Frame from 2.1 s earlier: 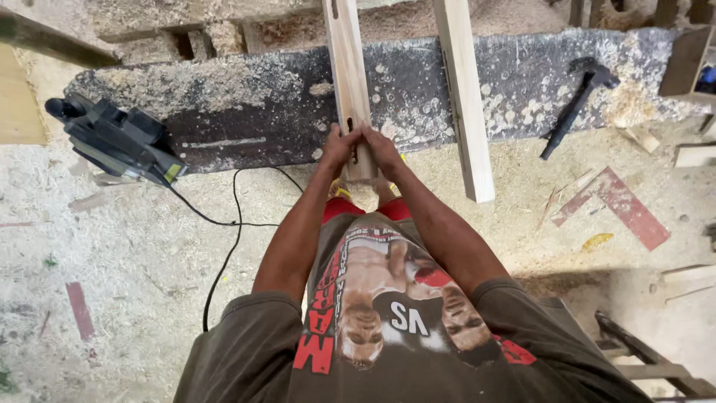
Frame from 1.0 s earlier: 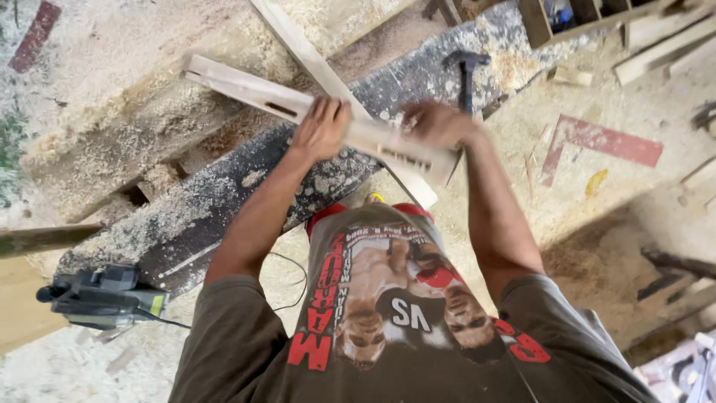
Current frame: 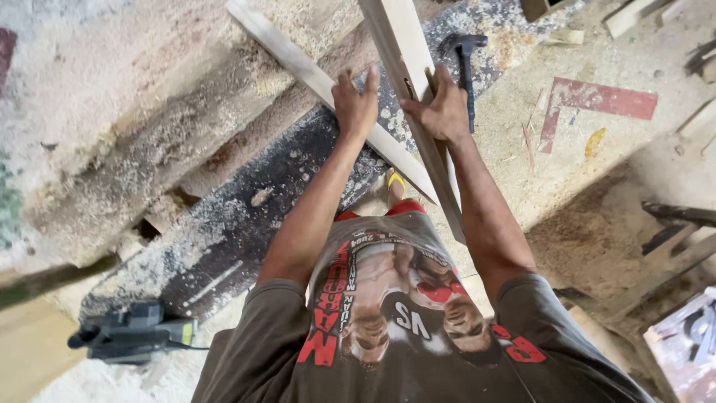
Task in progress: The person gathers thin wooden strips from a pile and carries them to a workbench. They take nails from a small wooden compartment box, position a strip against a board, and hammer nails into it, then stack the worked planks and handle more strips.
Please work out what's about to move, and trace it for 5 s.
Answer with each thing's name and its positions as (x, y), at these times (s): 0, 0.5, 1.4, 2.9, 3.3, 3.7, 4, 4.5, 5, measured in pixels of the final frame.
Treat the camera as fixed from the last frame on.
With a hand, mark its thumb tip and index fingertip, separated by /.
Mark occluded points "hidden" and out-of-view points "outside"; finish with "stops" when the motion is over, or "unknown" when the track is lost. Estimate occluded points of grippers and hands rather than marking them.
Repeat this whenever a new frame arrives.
pale wooden post with mortise slots: (414, 90) (403, 62) (393, 50) (393, 50) (393, 50) (393, 50) (393, 50) (393, 50) (411, 54)
pale wooden post with mortise slots: (336, 98) (338, 95) (324, 114) (297, 134) (266, 144) (200, 205) (177, 222) (192, 229) (192, 229)
left hand: (377, 66)/(345, 66) (383, 133)/(348, 138) (372, 134)/(327, 155) (353, 168)/(330, 180) (333, 184)/(310, 192) (273, 247)/(256, 255) (254, 256)/(239, 267) (342, 159)/(325, 156) (445, 104)/(406, 103)
right hand: (404, 103)/(431, 78) (400, 88)/(420, 64) (379, 188)/(390, 153) (347, 198)/(334, 166) (312, 190)/(294, 171) (240, 244)/(241, 231) (230, 256)/(218, 249) (339, 151)/(342, 143) (456, 109)/(476, 94)

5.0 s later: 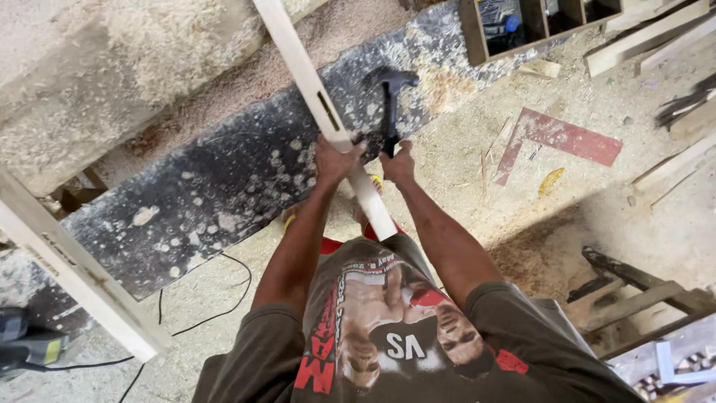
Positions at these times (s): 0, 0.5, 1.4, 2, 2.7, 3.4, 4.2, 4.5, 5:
pale wooden post with mortise slots: (315, 95) (355, 54) (367, 46) stops
black claw hammer: (390, 112) (418, 79) (453, 103) stops
left hand: (363, 147)/(326, 136) (388, 110)/(354, 88) (491, 221)/(499, 208) outside outside outside outside outside outside
right hand: (380, 149)/(404, 135) (408, 112)/(420, 116) (523, 241)/(521, 243) outside outside outside outside outside outside

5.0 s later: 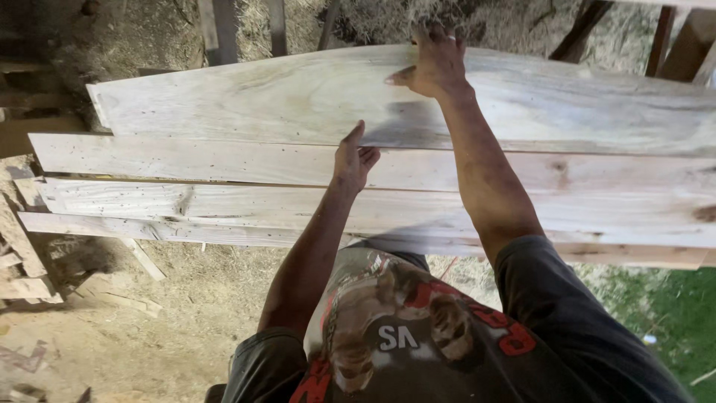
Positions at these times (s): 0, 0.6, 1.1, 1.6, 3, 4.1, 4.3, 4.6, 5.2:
wide wooden board with a curved edge: (403, 98) (378, 119) (191, 260) (116, 394) outside outside outside outside outside
left hand: (359, 122)/(366, 130) (326, 125)/(344, 131) (175, 269)/(197, 243) outside/(137, 387) outside outside outside outside outside
right hand: (382, 78)/(411, 26) (361, 98)/(412, 94) (137, 283)/(179, 249) outside/(73, 401) outside outside outside outside outside

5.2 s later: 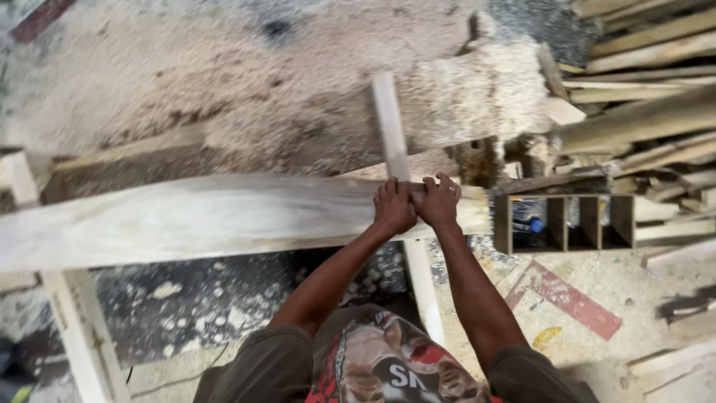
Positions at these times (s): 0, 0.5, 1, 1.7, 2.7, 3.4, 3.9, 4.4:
pale wooden post with mortise slots: (413, 241) (413, 241) (413, 241) (413, 241) (396, 201) (395, 200) (394, 203) (390, 198)
black claw hammer: (473, 255) (473, 255) (473, 255) (455, 244) (406, 178) (402, 176) (399, 180) (417, 168)
wide wooden board with a curved edge: (229, 216) (236, 218) (192, 203) (224, 201) (177, 173) (188, 177) stops
left hand: (415, 206)/(408, 179) (429, 243)/(435, 182) (378, 194)/(361, 150) (416, 205)/(399, 149) (364, 155)/(337, 94) (363, 157)/(340, 102) stops
right hand: (409, 193)/(426, 178) (438, 193)/(474, 195) (386, 165)/(416, 146) (450, 246)/(468, 240) (378, 174)/(410, 166) (381, 178)/(404, 170) (379, 181)/(400, 170) (416, 155)/(412, 158)

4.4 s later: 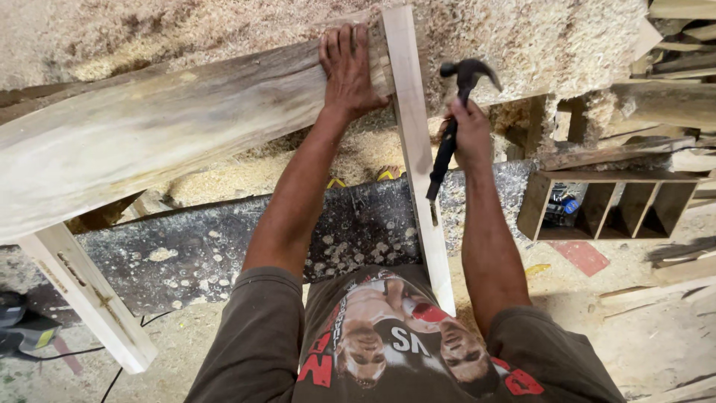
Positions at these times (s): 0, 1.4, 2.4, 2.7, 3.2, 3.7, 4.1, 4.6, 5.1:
black claw hammer: (453, 121) (473, 65) (468, 51) (451, 65) (453, 71) (438, 96) (441, 133) (445, 133) (448, 139)
left hand: (385, 100)/(359, 24) (402, 70)/(357, 32) (397, 68)/(354, 35) (394, 65)/(350, 31) (390, 65)/(350, 33) (383, 69)/(340, 26) (347, 105)/(347, 33) stops
right hand: (454, 102)/(448, 104) (462, 49)/(468, 51) (453, 51)/(461, 40) (446, 61)/(451, 49) (445, 69)/(450, 58) (426, 91)/(431, 84) (435, 127)/(439, 118) (431, 127)/(437, 115) (429, 133)/(434, 126)

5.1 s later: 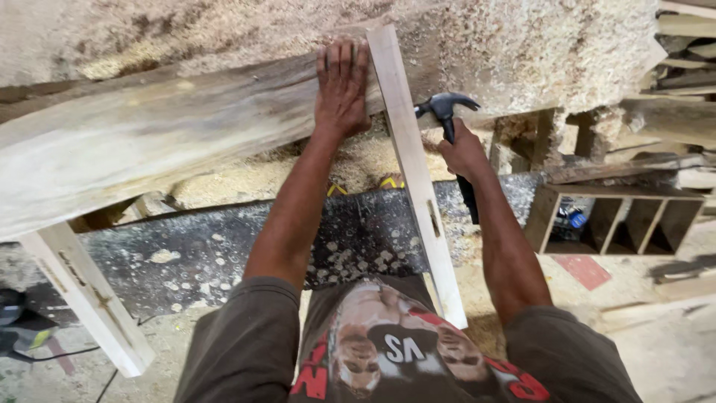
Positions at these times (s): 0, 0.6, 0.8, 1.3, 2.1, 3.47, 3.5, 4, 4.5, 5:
pale wooden post with mortise slots: (416, 175) (416, 175) (416, 175) (416, 175) (416, 175) (464, 180) (462, 180) (449, 179) stops
black claw hammer: (458, 151) (460, 159) (452, 165) (445, 139) (438, 107) (477, 143) (476, 143) (391, 169) (277, 244) (220, 280)
wide wooden board with a curved edge: (162, 134) (160, 133) (160, 133) (158, 132) (157, 136) (185, 115) (181, 115) (188, 102) stops
left hand: (354, 108)/(357, 39) (353, 108)/(356, 40) (354, 112)/(357, 44) (351, 108)/(366, 42) (354, 117)/(364, 52) (390, 98)/(418, 52) (390, 101)/(415, 55) (364, 168)/(342, 139) (247, 265)/(230, 253) (193, 300)/(176, 293)
right hand: (436, 143)/(442, 136) (442, 150)/(450, 146) (444, 152)/(447, 144) (434, 130)/(443, 113) (416, 100)/(430, 87) (446, 133)/(490, 124) (448, 132)/(490, 125) (372, 154)/(384, 146) (256, 249)/(256, 231) (211, 286)/(205, 274)

